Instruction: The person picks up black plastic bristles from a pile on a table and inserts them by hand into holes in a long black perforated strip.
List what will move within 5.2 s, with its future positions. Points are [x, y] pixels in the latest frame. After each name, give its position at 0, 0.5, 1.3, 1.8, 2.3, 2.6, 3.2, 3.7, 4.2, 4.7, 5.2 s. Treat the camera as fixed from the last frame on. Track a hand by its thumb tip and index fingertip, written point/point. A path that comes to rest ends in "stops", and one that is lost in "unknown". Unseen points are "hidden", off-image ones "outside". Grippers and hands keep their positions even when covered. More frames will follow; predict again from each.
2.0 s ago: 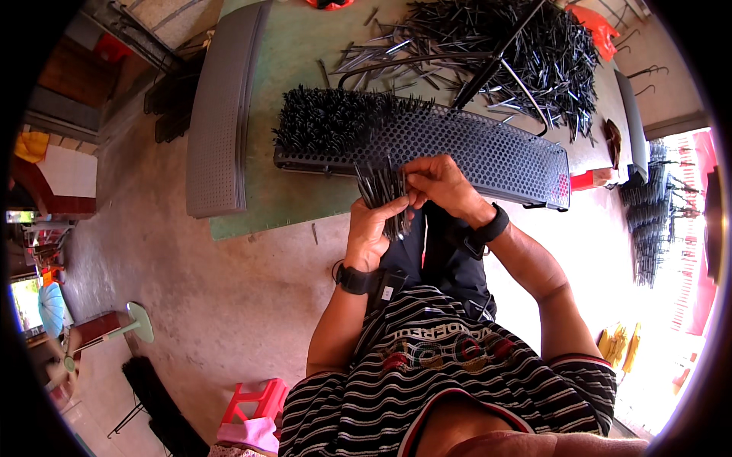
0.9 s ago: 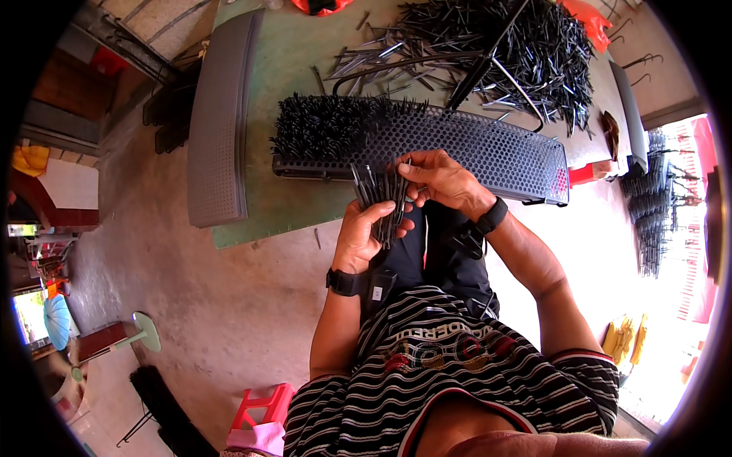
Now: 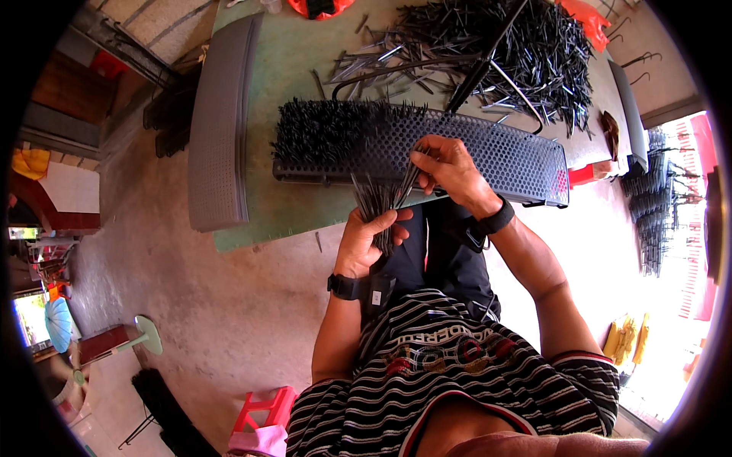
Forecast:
bundle of black plastic bristles: [379, 209] [369, 198] [366, 200] [364, 201] [366, 199] [363, 200] [358, 200] [355, 202] [357, 202] [357, 201] [351, 203]
left hand: [391, 210]/[396, 198] [389, 197]/[385, 187] [388, 200]/[383, 196] [383, 203]/[379, 195] [385, 199]/[382, 195] [382, 201]/[379, 195] [378, 196]/[375, 191] [372, 198]/[371, 196] [378, 198]/[372, 192] [381, 196]/[374, 188] [369, 204]/[367, 198]
right hand: [413, 156]/[414, 160] [409, 243]/[400, 218] [418, 106]/[421, 97] [397, 113]/[402, 112] [414, 114]/[415, 105] [402, 115]/[401, 107] [397, 147]/[398, 142] [391, 119]/[395, 111] [379, 169]/[382, 162] [389, 176]/[385, 162] [391, 124]/[396, 112]

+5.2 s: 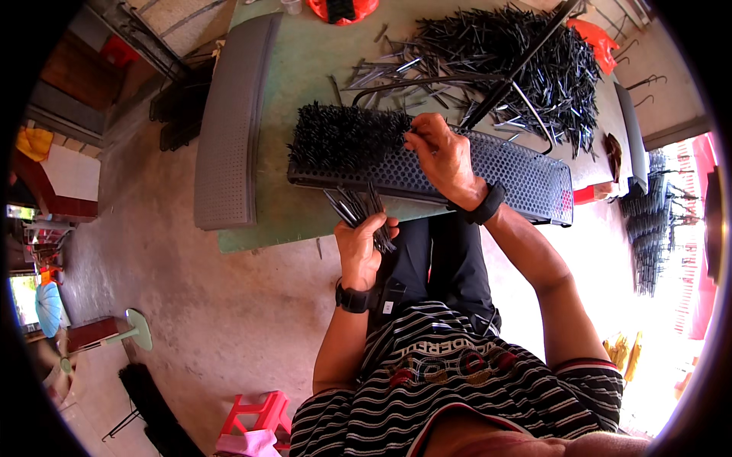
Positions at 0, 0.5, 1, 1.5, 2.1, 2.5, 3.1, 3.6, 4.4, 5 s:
bundle of black plastic bristles: [364, 211] [360, 213] [362, 212] [360, 213] [363, 215] [361, 217] [372, 215] [378, 218] [366, 216] [360, 219]
left hand: [382, 214]/[380, 208] [381, 211]/[377, 205] [380, 211]/[376, 205] [383, 213]/[375, 203] [381, 213]/[377, 203] [381, 213]/[376, 206] [400, 216]/[396, 211] [402, 218]/[399, 207] [384, 214]/[385, 204] [378, 216]/[375, 206]
right hand: [411, 136]/[417, 124] [397, 147]/[404, 141] [415, 139]/[416, 129] [395, 163]/[398, 156] [404, 144]/[406, 135] [396, 155]/[395, 149] [389, 206]/[391, 200] [385, 206]/[387, 199] [403, 161]/[404, 152] [390, 158]/[389, 150]

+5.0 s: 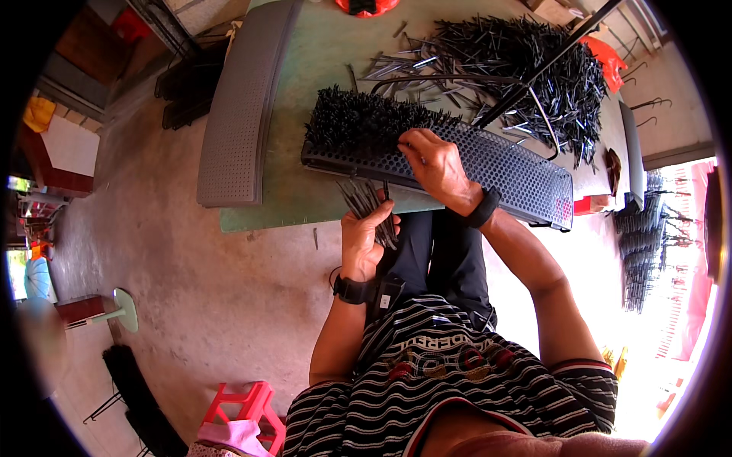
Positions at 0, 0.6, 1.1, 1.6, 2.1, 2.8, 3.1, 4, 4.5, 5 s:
bundle of black plastic bristles: [369, 206] [375, 203] [376, 205] [389, 208] [379, 206] [379, 210] [395, 211] [394, 210] [399, 233] [438, 232]
left hand: [388, 204]/[385, 194] [392, 204]/[390, 190] [391, 208]/[392, 193] [403, 216]/[407, 198] [393, 201]/[392, 192] [394, 210]/[395, 199] [410, 218]/[414, 207] [407, 215]/[408, 200] [414, 222]/[415, 217] [424, 201]/[453, 217]
right hand: [406, 147]/[407, 139] [414, 142]/[417, 132] [396, 154]/[394, 147] [411, 151]/[408, 149] [405, 171]/[405, 171] [392, 154]/[388, 149] [391, 181]/[390, 176] [419, 139]/[417, 130] [411, 218]/[381, 198] [456, 240]/[447, 231]

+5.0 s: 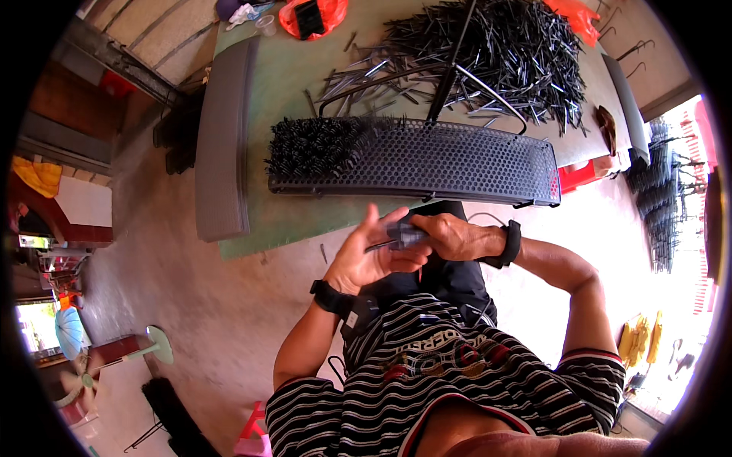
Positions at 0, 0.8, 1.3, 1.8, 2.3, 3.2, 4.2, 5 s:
bundle of black plastic bristles: [400, 234] [393, 198] [370, 186] [376, 192] [377, 190] [378, 189] [382, 194] [386, 192]
single black plastic bristle: hidden hidden hidden [412, 160] [415, 120] hidden hidden hidden
left hand: [376, 208]/[415, 217] [398, 200]/[409, 204] [383, 184]/[391, 180] [394, 190]/[395, 188] [394, 191]/[391, 186] [397, 192]/[394, 182] [401, 193]/[395, 182] [406, 195]/[403, 187]
right hand: [422, 239]/[413, 231] [391, 223]/[391, 234] [398, 212]/[423, 209] [424, 131]/[423, 127] [422, 110]/[424, 104] [432, 108]/[436, 98] [440, 113]/[444, 102] [407, 165]/[409, 165]

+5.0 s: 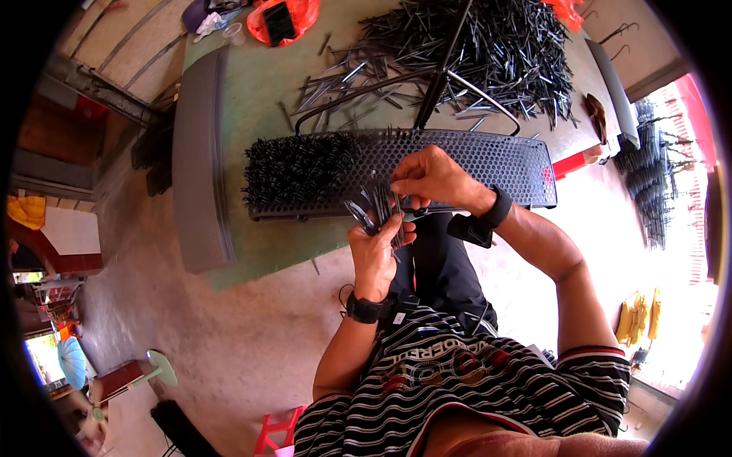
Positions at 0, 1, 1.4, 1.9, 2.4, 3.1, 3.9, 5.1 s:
bundle of black plastic bristles: [376, 210] [369, 217] [368, 219] [363, 217] [371, 219] [361, 218] stops
left hand: [397, 213]/[393, 203] [392, 216]/[386, 209] [390, 220]/[386, 209] [381, 219]/[381, 214] [391, 220]/[390, 212] [379, 216]/[377, 206] [377, 216]/[376, 208] [371, 219]/[370, 205]
right hand: [397, 181]/[399, 180] [392, 170]/[395, 170] [406, 134]/[405, 126] [397, 126]/[396, 122] [379, 176]/[384, 180] [389, 123]/[390, 119] [388, 129]/[388, 117] [382, 136]/[376, 127]

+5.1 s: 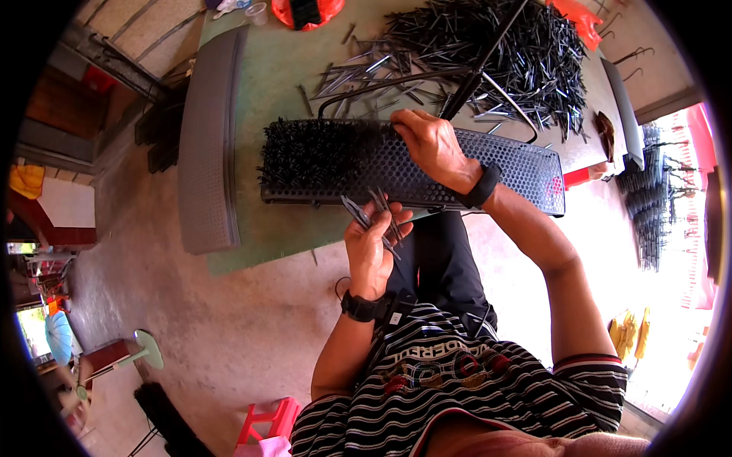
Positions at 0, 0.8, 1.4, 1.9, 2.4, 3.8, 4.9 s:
right hand: [405, 129]/[401, 119] [421, 174]/[418, 156] [399, 132]/[397, 122] [392, 181]/[396, 179] [400, 127]/[400, 117] [404, 143]/[403, 129] [383, 147]/[385, 140]

